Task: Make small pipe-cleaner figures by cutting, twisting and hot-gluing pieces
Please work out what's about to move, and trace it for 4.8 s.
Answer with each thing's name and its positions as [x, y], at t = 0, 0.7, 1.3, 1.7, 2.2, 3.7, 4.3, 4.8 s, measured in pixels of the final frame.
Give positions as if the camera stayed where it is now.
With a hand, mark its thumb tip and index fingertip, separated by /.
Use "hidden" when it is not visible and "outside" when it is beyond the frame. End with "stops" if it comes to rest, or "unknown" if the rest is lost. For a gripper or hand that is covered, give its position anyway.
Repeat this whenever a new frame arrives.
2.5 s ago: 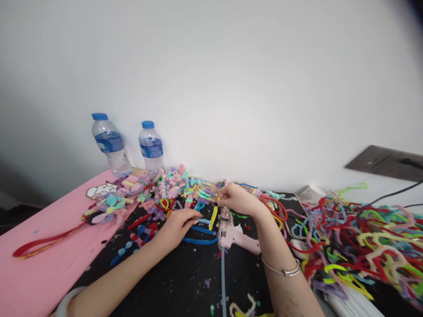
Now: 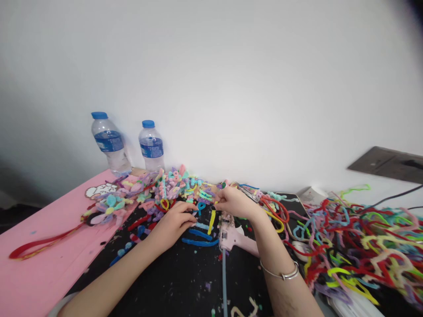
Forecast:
short yellow pipe cleaner piece: [212, 222] [212, 222] [211, 223] [210, 224] [211, 222] [201, 233] stops
left hand: [194, 219]/[198, 225] [193, 232]/[193, 235] [195, 232]/[191, 236] [195, 233]/[191, 234] [195, 230]/[193, 229] [195, 232]/[195, 232] [199, 241]/[199, 244] [198, 240]/[198, 245]
right hand: [218, 207]/[222, 209] [218, 207]/[222, 209] [217, 208]/[221, 210] [214, 209]/[216, 211] [216, 208]/[219, 209] [204, 217]/[204, 216] stops

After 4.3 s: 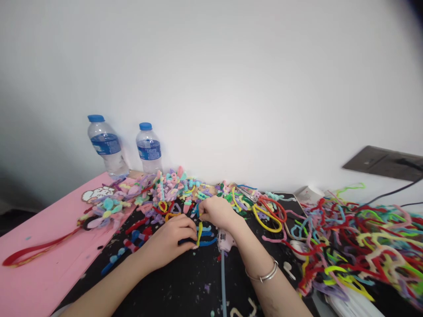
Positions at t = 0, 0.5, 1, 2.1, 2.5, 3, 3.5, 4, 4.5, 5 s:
short yellow pipe cleaner piece: [200, 233] [199, 233] [199, 233] [199, 230] [199, 231] [201, 228] [196, 232] [196, 248] [193, 223] [187, 213]
left hand: [197, 243]/[198, 245] [197, 242]/[197, 246] [194, 241]/[196, 246] [196, 247]/[200, 250] [196, 249]/[198, 253] [190, 224]/[195, 217] [199, 232]/[197, 234] [202, 240]/[196, 250] [198, 226]/[194, 235] [194, 217]/[194, 217]
right hand: [203, 217]/[202, 217] [202, 217]/[202, 216] [202, 216]/[202, 214] [202, 214]/[202, 216] [202, 213]/[201, 216] [206, 211]/[208, 212] [200, 212]/[202, 214] [204, 230]/[208, 228] [232, 212]/[229, 207] unknown

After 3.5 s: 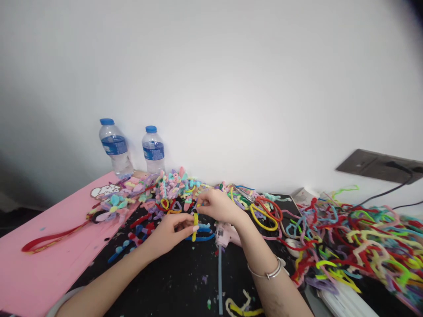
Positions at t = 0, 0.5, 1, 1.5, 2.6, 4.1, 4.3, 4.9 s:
short yellow pipe cleaner piece: [196, 226] [195, 240] [192, 219] [188, 209] [199, 223] [184, 202] [184, 203] [196, 215]
pink hot glue gun: [227, 234] [227, 234] [227, 234] hidden [226, 233] [217, 221] [224, 220] [224, 220]
left hand: [198, 226]/[196, 229] [201, 234]/[195, 243] [197, 221]/[193, 229] [193, 213]/[194, 214] [204, 233]/[202, 241] [189, 207]/[190, 210] [190, 208]/[190, 210] [198, 223]/[198, 227]
right hand: [199, 208]/[201, 210] [203, 224]/[207, 222] [229, 209]/[226, 204] unknown

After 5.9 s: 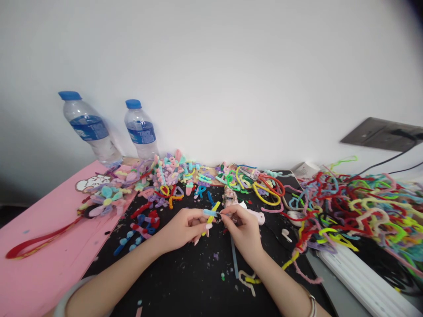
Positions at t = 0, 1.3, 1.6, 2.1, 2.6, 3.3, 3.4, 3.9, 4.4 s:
short yellow pipe cleaner piece: [211, 217] [211, 221] [211, 225] [211, 225] [196, 199] [203, 205] stops
light blue pipe cleaner piece: [211, 213] [208, 215] [209, 217] [208, 217] [195, 192] [201, 198] stops
pink hot glue gun: [236, 203] [236, 203] [236, 203] [236, 203] [235, 210] [240, 213] [238, 215] [234, 217] [235, 217]
left hand: [213, 225]/[210, 232] [211, 218]/[210, 212] [211, 219]/[211, 215] [211, 220]/[211, 214] [194, 194]/[192, 189] [201, 204]/[198, 196] stops
right hand: [223, 214]/[222, 215] [220, 217]/[219, 218] [221, 216]/[219, 219] [221, 216]/[219, 217] [249, 219]/[243, 200] [236, 221]/[235, 220] [234, 223]/[233, 223] [233, 225]/[234, 227] [233, 224]/[240, 230]

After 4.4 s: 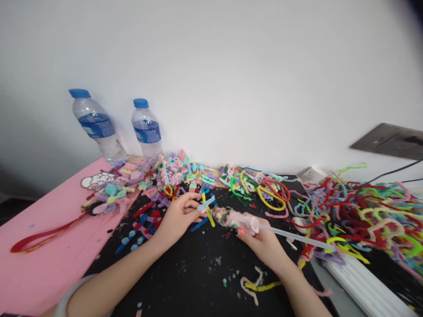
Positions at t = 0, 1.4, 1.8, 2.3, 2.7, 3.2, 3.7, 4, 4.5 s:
short yellow pipe cleaner piece: [208, 210] [194, 191] [201, 199] [212, 218] [213, 220] [213, 223] [213, 221] stops
light blue pipe cleaner piece: [206, 203] [189, 186] [199, 193] [212, 212] [213, 213] [215, 216] [214, 215] [215, 217] [217, 213]
shorter dark blue pipe cleaner piece: hidden [212, 199] [220, 202] [210, 227] [212, 222] [212, 221] [212, 227] [213, 226] [215, 222]
pink hot glue gun: [239, 221] [239, 206] stops
left hand: [206, 209]/[203, 199] [192, 190]/[186, 184] [200, 199]/[194, 191] [209, 216]/[209, 204] [208, 219]/[210, 206] [208, 221]/[212, 207] [211, 219]/[211, 206] [210, 220]/[212, 208] [209, 218]/[214, 205]
right hand: [236, 228]/[243, 235] [226, 204]/[222, 203] [237, 207]/[230, 204] [227, 226]/[222, 228] [228, 225]/[224, 226] [226, 223]/[226, 220] [225, 226]/[226, 227] [227, 225]/[227, 224] [229, 222]/[229, 222]

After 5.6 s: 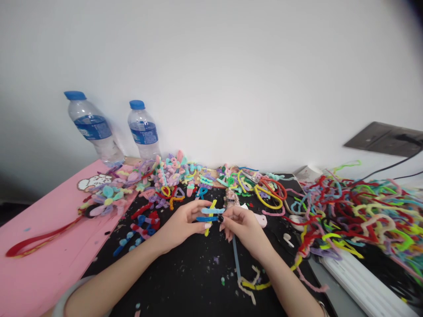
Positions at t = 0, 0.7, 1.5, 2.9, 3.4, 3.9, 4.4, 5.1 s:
short yellow pipe cleaner piece: [210, 217] [209, 218] [209, 219] [210, 220] [194, 197] [193, 195] [198, 200] [197, 200]
light blue pipe cleaner piece: [212, 210] [210, 212] [209, 212] [210, 214] [191, 192] [190, 190] [194, 193] [193, 193]
shorter dark blue pipe cleaner piece: [208, 219] [207, 220] [209, 220] [210, 221] [199, 193] [199, 193] [201, 197] [201, 197]
pink hot glue gun: [236, 204] [236, 204] [236, 204] [236, 204] [237, 212] [241, 216] [232, 222] [232, 221]
left hand: [212, 225]/[213, 206] [213, 228]/[213, 214] [211, 222]/[212, 211] [212, 222]/[211, 212] [196, 197]/[190, 190] stops
right hand: [220, 218]/[223, 220] [221, 219]/[226, 229] [224, 218]/[225, 225] [223, 219]/[224, 229] [248, 220]/[243, 201] [238, 222]/[240, 223] [230, 230]/[240, 237] [230, 229]/[240, 235]

